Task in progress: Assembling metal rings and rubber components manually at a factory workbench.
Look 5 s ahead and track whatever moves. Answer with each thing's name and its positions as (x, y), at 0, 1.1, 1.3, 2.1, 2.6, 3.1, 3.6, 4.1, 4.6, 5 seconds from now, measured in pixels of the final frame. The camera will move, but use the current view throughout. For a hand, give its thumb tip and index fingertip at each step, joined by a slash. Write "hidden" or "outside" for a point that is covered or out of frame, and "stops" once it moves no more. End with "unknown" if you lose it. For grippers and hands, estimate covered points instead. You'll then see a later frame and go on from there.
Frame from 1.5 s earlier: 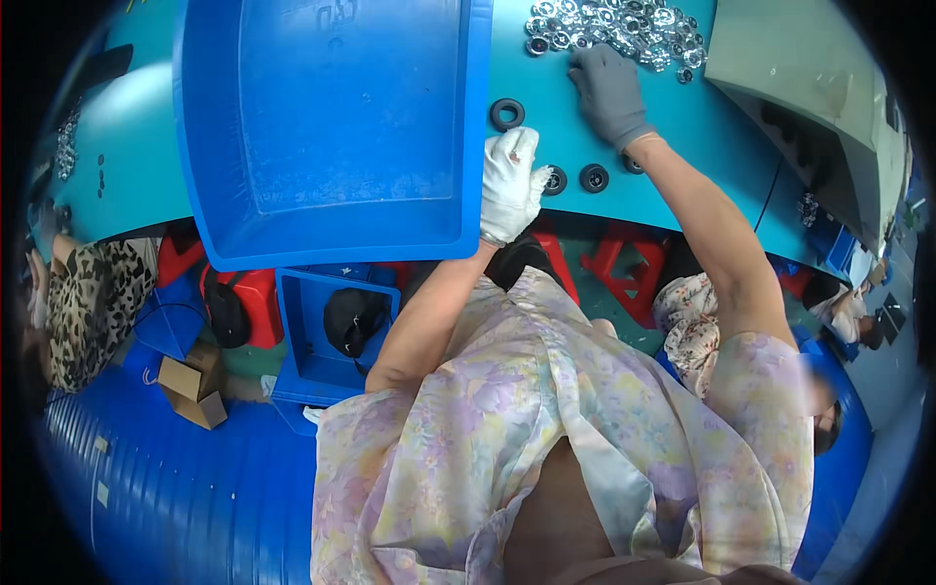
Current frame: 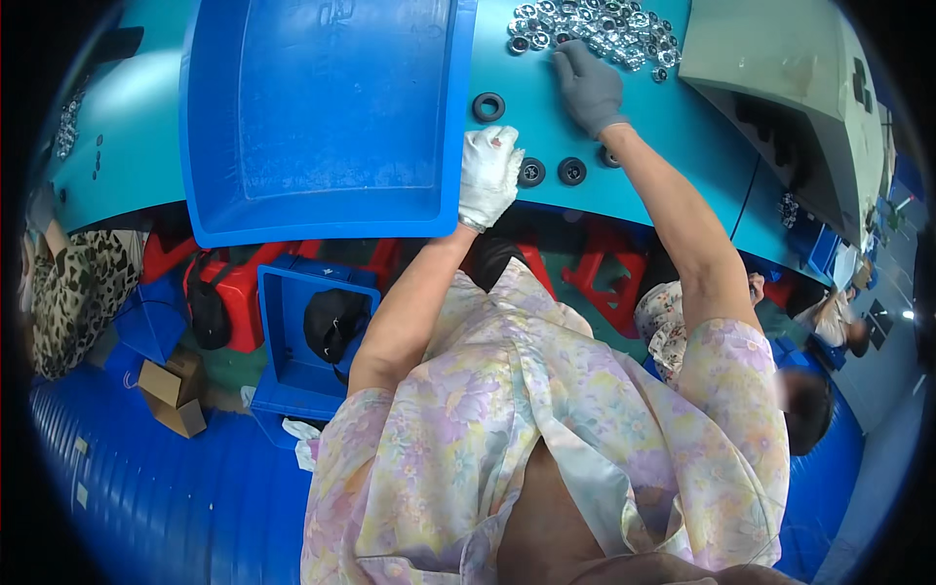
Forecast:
black rubber tire ring: (488, 107) (488, 107) (488, 107) (488, 107) (488, 107) (488, 107) (500, 98) (521, 122) (548, 120) (531, 102)
shiny metal hub ring: (519, 45) (519, 45) (519, 45) (517, 52) (520, 116) (510, 103) stops
left hand: (521, 153)/(513, 143) (507, 154)/(500, 147) (507, 153)/(502, 138) (504, 145)/(482, 110) (501, 143)/(479, 110) (492, 149)/(481, 128) (488, 152)/(494, 145) (489, 148)/(495, 155) (489, 152)/(496, 146) (493, 152)/(497, 143)
right hand: (561, 55)/(565, 53) (536, 90)/(540, 85) (546, 89)/(543, 83) (518, 64)/(520, 48) (522, 117)/(536, 116) (522, 112)/(528, 95) (516, 104)/(494, 76) (551, 121)/(510, 101) (550, 131)/(544, 110) (525, 124)/(540, 109)

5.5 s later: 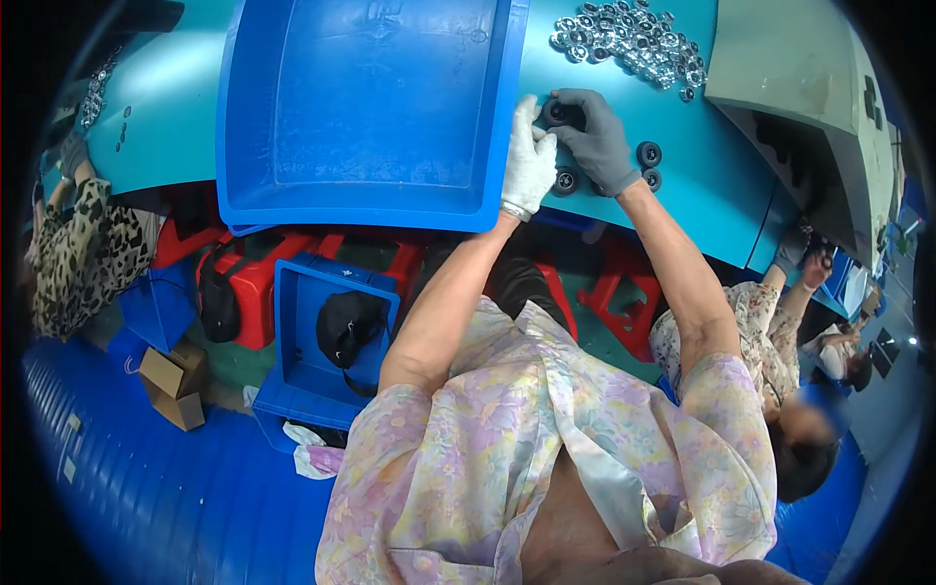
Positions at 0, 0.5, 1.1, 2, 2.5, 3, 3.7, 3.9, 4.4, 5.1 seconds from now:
left hand: (553, 141)/(530, 99) (549, 124)/(530, 100) (548, 122)/(530, 100) (537, 157)/(527, 127) (536, 155)/(535, 129) (535, 171)/(540, 154) (532, 165)/(539, 149) stops
right hand: (555, 133)/(560, 102) (559, 135)/(556, 104) (550, 93)/(554, 95) (543, 71)/(546, 72) (561, 44)/(565, 48) (524, 57)/(527, 55) (547, 128)/(547, 103) (566, 135)/(583, 117) (546, 93)/(555, 80) (553, 87)/(559, 85)

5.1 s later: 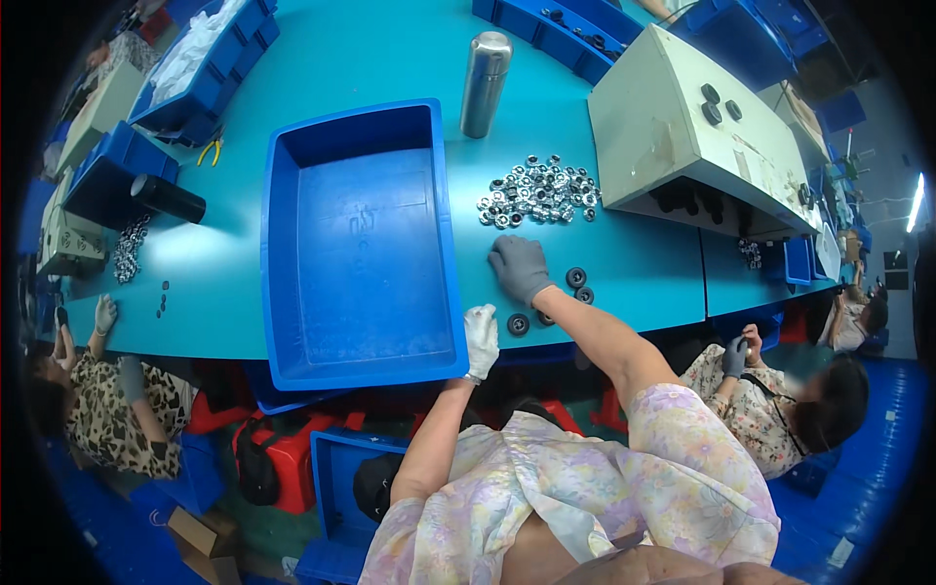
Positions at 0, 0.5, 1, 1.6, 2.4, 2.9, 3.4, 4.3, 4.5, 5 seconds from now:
black rubber tire ring: hidden hidden (523, 282) (524, 289) (571, 372) (566, 389) (590, 397) (578, 401) (581, 408) (578, 416)
shiny metal hub ring: hidden hidden hidden (524, 289) (570, 373) (566, 389) (589, 397) (578, 404) (578, 407) (577, 412)
left hand: (493, 324)/(493, 310) (494, 328)/(495, 315) (493, 320)/(493, 307) (504, 313)/(496, 301) (562, 361)/(568, 354) (561, 373)/(563, 364) (578, 392)/(585, 377) (568, 407)/(572, 390) (564, 409)/(571, 394) (565, 415)/(573, 402)
right hand: (494, 256)/(498, 253) (498, 261)/(499, 255) (512, 241)/(511, 235) (527, 309)/(524, 277) (583, 370)/(569, 362) (579, 380)/(562, 382) (583, 419)/(601, 409) (586, 413)/(586, 396) (579, 420)/(581, 403) (573, 423)/(574, 412)

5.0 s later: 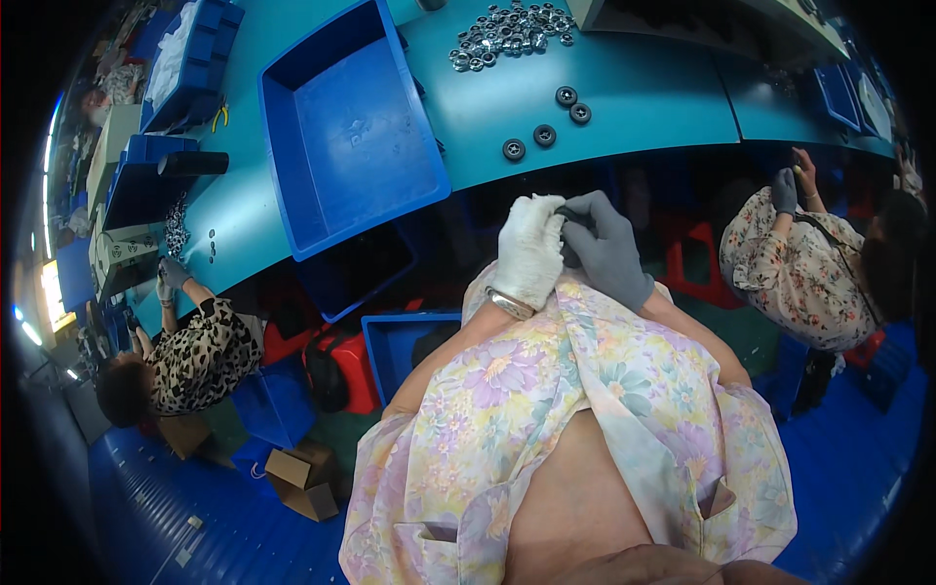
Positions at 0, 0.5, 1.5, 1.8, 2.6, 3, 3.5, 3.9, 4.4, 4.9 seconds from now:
black rubber tire ring: (572, 218) (567, 218) (564, 212) (557, 210) (563, 225) (562, 223) (566, 245) (560, 237) (561, 231) (555, 222)
shiny metal hub ring: (565, 210) (567, 218) (564, 215) (556, 210) (562, 225) (559, 223) (562, 244) (560, 237) (561, 231) (550, 222)
left hand: (555, 218)/(561, 201) (551, 217)/(557, 200) (554, 211)/(562, 194) (536, 196)/(548, 187) (554, 227)/(558, 208) (550, 227)/(555, 215) (558, 242)/(562, 231) (533, 222)/(554, 227) (532, 216)/(553, 222) (537, 214)/(548, 214)
right hand: (568, 227)/(567, 215) (578, 218)/(575, 207) (569, 223)/(576, 199) (559, 233)/(561, 191) (555, 248)/(569, 208) (551, 254)/(563, 199) (552, 271)/(551, 227) (548, 269)/(556, 213) (546, 265)/(557, 208) (542, 252)/(544, 205)

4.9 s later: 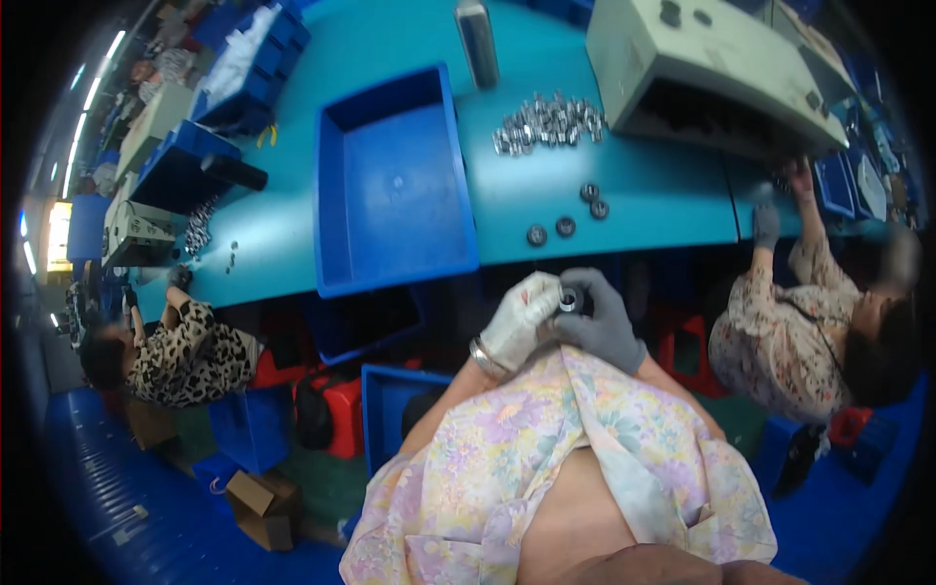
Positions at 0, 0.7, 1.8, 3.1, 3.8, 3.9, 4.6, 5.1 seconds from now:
black rubber tire ring: (572, 300) (564, 300) (616, 303) hidden hidden hidden hidden hidden
shiny metal hub ring: (567, 300) (560, 300) (616, 303) hidden hidden hidden hidden hidden
black rubber wheel with metal hub: (537, 234) (537, 234) (537, 234) (533, 227) (541, 269) (545, 276) (561, 295) (556, 299)
left hand: (558, 291)/(567, 292) (550, 290)/(558, 294) (540, 311)/(549, 315) (461, 303)/(469, 301) (527, 276)/(526, 259) (538, 280)/(535, 263) (553, 306)/(555, 292) (549, 294)/(554, 285)
right hand: (558, 325)/(564, 284) (552, 323)/(560, 284) (635, 295)/(615, 298) (533, 242)/(531, 221) (556, 269)/(535, 264) (560, 278)/(545, 268) (568, 306)/(566, 289) (565, 318)/(558, 291)

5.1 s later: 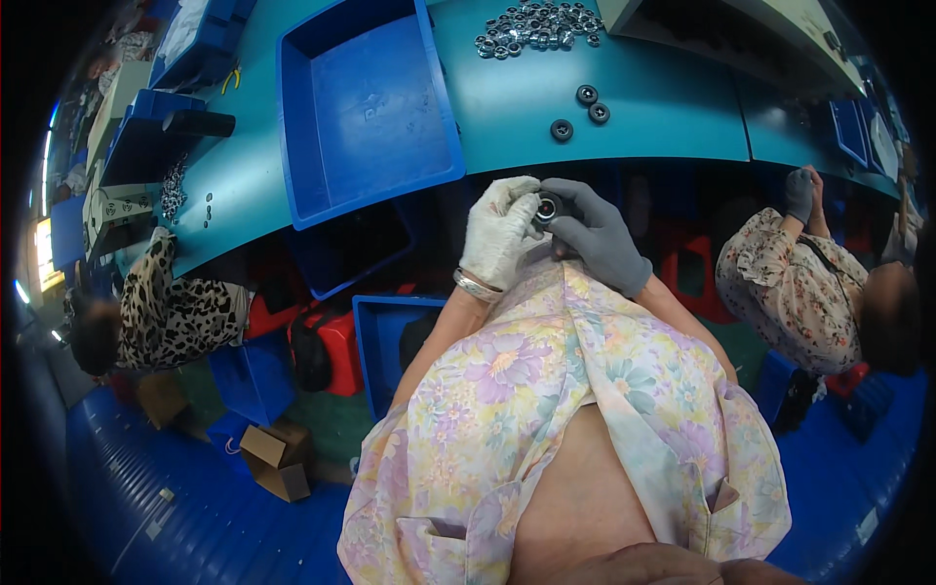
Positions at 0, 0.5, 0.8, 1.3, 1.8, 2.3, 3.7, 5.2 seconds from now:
black rubber wheel with metal hub: (546, 209) (537, 203) (520, 201) (524, 206) (533, 193) (535, 199) (545, 194) hidden
left hand: (533, 198)/(539, 188) (521, 204)/(527, 193) (514, 208)/(512, 189) (518, 212)/(519, 195) (515, 186)/(523, 176) (519, 185)/(526, 176) (534, 206)/(539, 189) (509, 202)/(515, 220)
right hand: (553, 225)/(543, 195) (526, 229)/(538, 188) (531, 212)/(529, 185) (532, 209)/(522, 192) (538, 219)/(530, 179) (534, 229)/(530, 181) (547, 203)/(541, 197) (580, 181)/(584, 166)

